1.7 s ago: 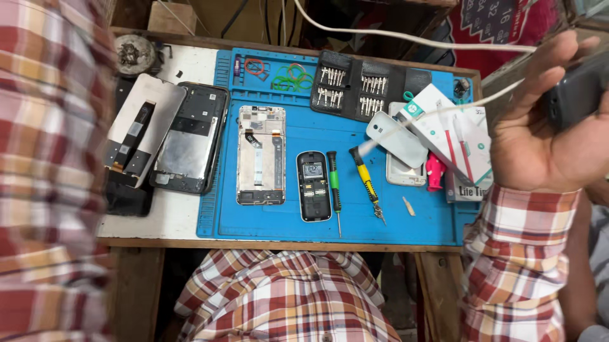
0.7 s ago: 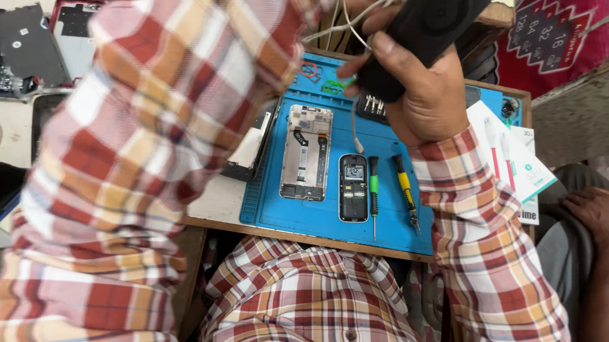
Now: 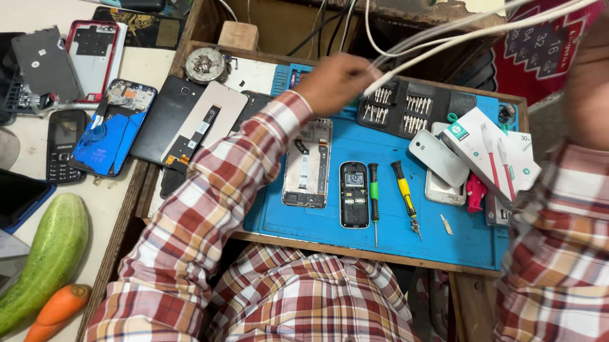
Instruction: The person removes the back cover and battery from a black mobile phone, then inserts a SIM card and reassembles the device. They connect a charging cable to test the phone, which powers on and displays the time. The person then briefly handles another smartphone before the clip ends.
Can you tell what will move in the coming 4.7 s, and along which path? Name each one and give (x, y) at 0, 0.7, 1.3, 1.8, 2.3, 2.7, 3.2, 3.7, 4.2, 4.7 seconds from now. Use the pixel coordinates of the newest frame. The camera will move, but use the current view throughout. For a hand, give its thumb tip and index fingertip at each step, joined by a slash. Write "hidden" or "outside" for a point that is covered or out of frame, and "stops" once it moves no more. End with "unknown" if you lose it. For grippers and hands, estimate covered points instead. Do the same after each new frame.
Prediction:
black keypad mobile phone: (489, 46) (556, 54) (478, 98) (430, 126) (372, 157) (328, 142) (304, 126) (308, 127) (311, 125) (311, 122)
white charging cable: (428, 49) (333, 36) (342, 42) (356, 79) (364, 71) (361, 82) (354, 107) (350, 101) (347, 96) (350, 96)
left hand: (384, 75)/(387, 68) (338, 20)/(370, 49) (348, 24)/outside (315, 64)/(359, 59) (409, 200)/(366, 93) (374, 154)/(359, 122) (285, 88)/(303, 104) (292, 92)/(315, 103) (297, 91)/(317, 104) (309, 98)/(304, 99)
right hand: outside (564, 24)/(535, 1) (513, 34)/(512, 24) (401, 136)/(415, 87) (361, 162)/(372, 133) (357, 173)/(354, 153) (369, 169)/(353, 157) (359, 174)/(341, 173) (353, 173)/(346, 165) (352, 173)/(353, 163)

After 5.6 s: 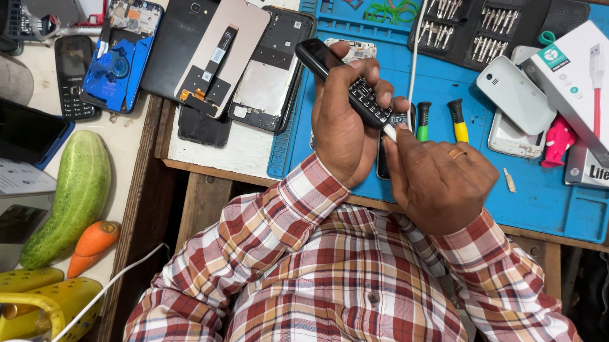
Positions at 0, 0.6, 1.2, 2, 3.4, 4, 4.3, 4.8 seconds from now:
black keypad mobile phone: (346, 84) (359, 84) (380, 75) (371, 57) (378, 54) (381, 55) (383, 56) (387, 55)
white charging cable: (414, 66) (417, 61) (416, 15) (419, 70) (423, 65) (428, 68) (430, 69) (434, 68)
left hand: (353, 65)/(351, 44) (324, 53)/(398, 44) (357, 74)/(414, 62) (376, 105)/(382, 72) (391, 118)/(348, 31) (392, 118)/(349, 33) (393, 120)/(351, 34) (397, 123)/(354, 33)
right hand: (389, 140)/(401, 130) (381, 163)/(384, 148) (393, 162)/(386, 151) (509, 132)/(506, 131) (476, 156)/(480, 150) (475, 158)/(481, 148) (473, 160)/(478, 150) (472, 161)/(475, 152)

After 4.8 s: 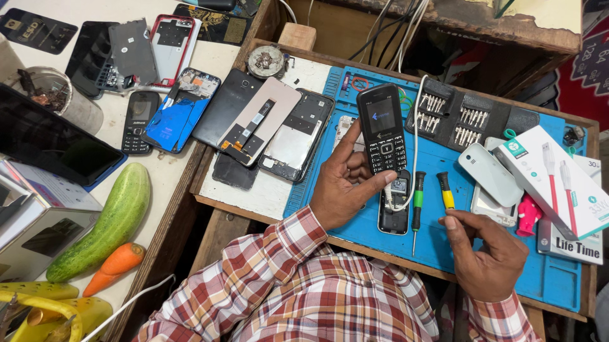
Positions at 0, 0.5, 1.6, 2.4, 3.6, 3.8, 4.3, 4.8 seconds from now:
right hand: (449, 217)/(451, 211) (449, 217)/(451, 210) (444, 221)/(448, 220) (446, 217)/(450, 206) (450, 214)/(460, 206) (456, 216)/(466, 211) (496, 209)/(485, 212) (486, 210)/(501, 200)

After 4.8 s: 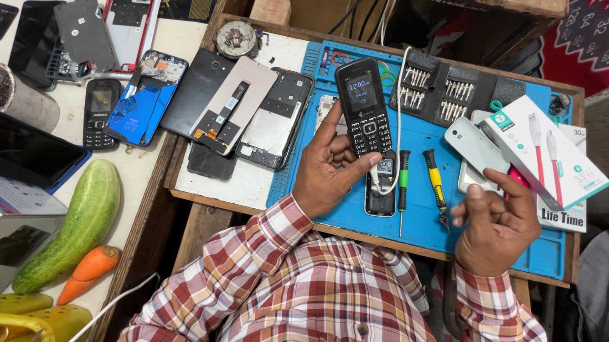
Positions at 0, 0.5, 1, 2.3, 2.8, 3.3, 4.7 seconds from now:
left hand: (375, 161)/(339, 94) (375, 161)/(341, 95) (374, 161)/(340, 96) (375, 162)/(342, 96) (373, 159)/(342, 96) (364, 149)/(339, 96) (366, 153)/(342, 98)
right hand: (472, 186)/(485, 175) (463, 189)/(481, 178) (476, 187)/(484, 179) (393, 225)/(399, 215) (392, 225)/(399, 213) (391, 225)/(397, 214) (394, 219)/(400, 211)

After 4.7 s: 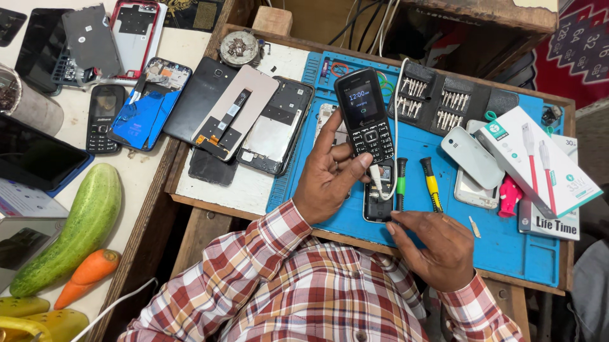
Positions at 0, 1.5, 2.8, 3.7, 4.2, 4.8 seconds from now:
white charging cable: (396, 129) (399, 127) (409, 137) stops
left hand: (365, 159)/(342, 106) (371, 159)/(354, 106) (363, 161)/(350, 116) (371, 168)/(348, 111) (370, 168)/(338, 103) (379, 173)/(350, 109)
right hand: (392, 225)/(398, 216) (391, 227)/(397, 220) (398, 230)/(407, 230) (403, 221)/(409, 210) (413, 221)/(410, 211) (409, 219)/(413, 214)

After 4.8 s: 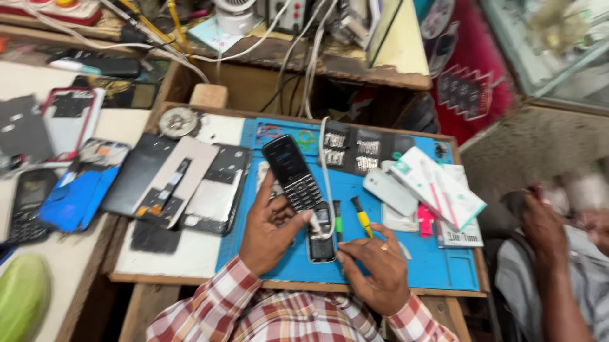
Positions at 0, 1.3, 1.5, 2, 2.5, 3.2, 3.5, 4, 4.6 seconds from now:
black keypad mobile phone: (293, 175) (303, 189) (303, 188) (309, 195) (307, 206) (308, 208) (300, 204) (300, 203) (312, 195)
white charging cable: (326, 179) (309, 139) (304, 134) (309, 136) (308, 147) (309, 148) (312, 168) (313, 169) (309, 138)
left hand: (305, 218)/(271, 166) (306, 233)/(281, 172) (307, 231)/(281, 169) (309, 237)/(277, 168) (309, 248)/(282, 180) (314, 248)/(297, 196) (302, 229)/(306, 208) (303, 228)/(307, 208) (317, 237)/(318, 205)
right hand: (339, 255)/(341, 249) (334, 253)/(333, 246) (332, 250)/(331, 244) (333, 252)/(334, 240) (325, 261)/(332, 229) (318, 261)/(321, 251) (322, 256)/(321, 247) stops

